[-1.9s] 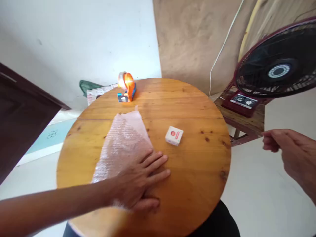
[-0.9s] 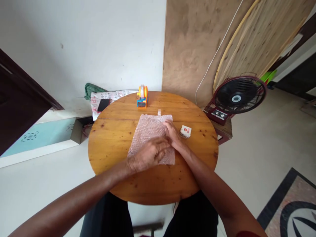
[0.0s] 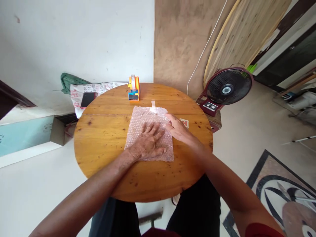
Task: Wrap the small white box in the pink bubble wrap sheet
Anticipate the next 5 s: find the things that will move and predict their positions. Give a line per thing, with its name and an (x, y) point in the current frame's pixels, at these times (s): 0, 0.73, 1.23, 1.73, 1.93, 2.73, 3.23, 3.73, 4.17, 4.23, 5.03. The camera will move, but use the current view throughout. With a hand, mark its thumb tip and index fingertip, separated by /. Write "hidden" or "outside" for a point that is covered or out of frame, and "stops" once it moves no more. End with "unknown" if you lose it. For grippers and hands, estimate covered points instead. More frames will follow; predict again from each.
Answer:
small white box with red print: (184, 124) (153, 134) (163, 126) (156, 133) (156, 131) stops
left hand: (166, 151)/(164, 132) (166, 150)/(163, 132) (152, 137)/(157, 130) (146, 139)/(151, 130) (145, 139)/(151, 131) (143, 138)/(151, 130) (143, 138)/(150, 131) (146, 137)/(153, 126) (150, 135)/(153, 129) (150, 136)/(153, 129) (153, 147)/(153, 133)
right hand: (166, 124)/(162, 114) (152, 140)/(144, 131) (161, 127)/(156, 120) (158, 140)/(155, 128) (158, 137)/(156, 129) (157, 137)/(154, 128) (156, 139)/(153, 130) (157, 140)/(151, 125) (158, 143)/(155, 134) (159, 145)/(156, 135) (167, 142)/(164, 144)

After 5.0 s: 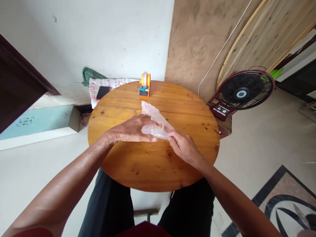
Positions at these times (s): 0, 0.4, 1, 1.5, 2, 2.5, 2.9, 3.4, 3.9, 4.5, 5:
pink bubble wrap sheet: (156, 124) (158, 121) (159, 120) (159, 123) (159, 125) (157, 119) (156, 124) (154, 124) (155, 123) (158, 121) (165, 122)
left hand: (157, 139)/(159, 127) (155, 125)/(151, 125) (158, 122)/(152, 122) (159, 125)/(152, 125) (158, 124)/(159, 127) (160, 124)/(160, 127) (159, 126)/(159, 127) (148, 128)/(147, 126) (149, 128)/(140, 131) (155, 126)/(151, 127) (159, 131)/(161, 130)
right hand: (171, 138)/(168, 139) (165, 134)/(164, 126) (167, 122)/(168, 125) (168, 126)/(170, 129) (171, 126)/(170, 127) (163, 131)/(160, 129) (160, 134)/(159, 129) (161, 132)/(159, 130) (161, 132)/(159, 131) (161, 133)/(156, 129) (161, 134)/(161, 126)

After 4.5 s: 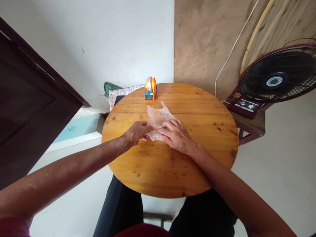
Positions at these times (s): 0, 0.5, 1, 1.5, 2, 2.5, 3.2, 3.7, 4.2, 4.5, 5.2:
pink bubble wrap sheet: (159, 123) (165, 124) (167, 127) (168, 126) (163, 125) (166, 125) (160, 120) (158, 121) (156, 121) (159, 122) (162, 128)
left hand: (155, 129)/(152, 130) (158, 134)/(161, 133) (160, 134)/(162, 133) (160, 135)/(165, 133) (160, 135)/(165, 134) (160, 136)/(166, 134) (160, 136)/(166, 134) (155, 135)/(158, 127) (162, 131)/(156, 135) (161, 135)/(157, 137) (160, 142)/(158, 143)
right hand: (162, 135)/(157, 132) (162, 137)/(162, 128) (174, 127)/(171, 125) (176, 131)/(179, 129) (167, 131)/(171, 136) (171, 132)/(176, 134) (163, 125)/(166, 119) (166, 130)/(164, 117) (166, 137)/(159, 114) (166, 136)/(160, 117) (166, 140)/(170, 128)

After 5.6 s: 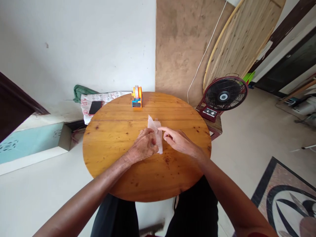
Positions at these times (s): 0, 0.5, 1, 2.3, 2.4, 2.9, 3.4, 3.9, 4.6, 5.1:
right hand: (167, 137)/(157, 130) (166, 127)/(162, 129) (156, 128)/(153, 131) (163, 132)/(162, 134) (163, 133)/(163, 136) (159, 137)/(158, 139) (160, 130)/(159, 133) (156, 128)/(157, 128) (156, 128)/(157, 127) (155, 128)/(155, 127)

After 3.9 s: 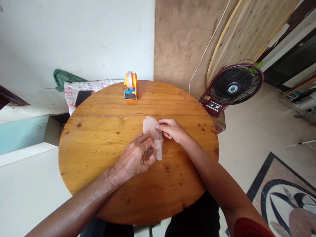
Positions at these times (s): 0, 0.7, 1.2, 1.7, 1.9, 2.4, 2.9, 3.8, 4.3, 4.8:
pink bubble wrap sheet: (154, 136) (154, 135) (153, 135) (152, 135) (153, 135) (153, 134) (155, 138) (154, 155) (155, 159) (154, 153)
left hand: (153, 151)/(154, 150) (152, 150)/(155, 145) (152, 151)/(158, 145) (153, 151)/(159, 145) (153, 150)/(158, 146) (153, 150)/(157, 145) (152, 150)/(156, 142) (149, 152)/(149, 149) (145, 164)/(152, 155) (153, 158)/(150, 148)
right hand: (154, 127)/(156, 126) (153, 127)/(155, 125) (153, 126)/(153, 125) (154, 126)/(153, 126) (153, 126)/(152, 125) (151, 128)/(151, 127) (153, 138)/(154, 136) (161, 159)/(152, 150) (163, 163)/(152, 151) (160, 159)/(152, 145)

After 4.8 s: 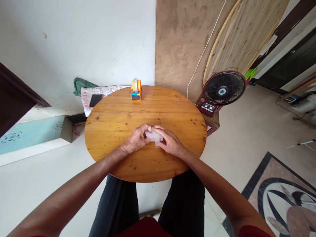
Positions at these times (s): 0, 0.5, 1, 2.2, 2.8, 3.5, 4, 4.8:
pink bubble wrap sheet: (154, 136) (153, 123) (154, 122) (155, 128) (153, 126) (151, 126) (152, 122) (153, 124)
left hand: (153, 139)/(151, 132) (155, 119)/(159, 120) (155, 121)/(158, 119) (159, 131)/(160, 125) (158, 125)/(158, 122) (153, 118)/(157, 120) (151, 117)/(155, 115) (150, 115)/(155, 116)
right hand: (158, 141)/(153, 130) (156, 120)/(153, 119) (157, 119)/(152, 117) (161, 117)/(160, 119) (158, 120)/(156, 122) (156, 126)/(151, 123) (159, 124)/(161, 110) (156, 129)/(156, 115)

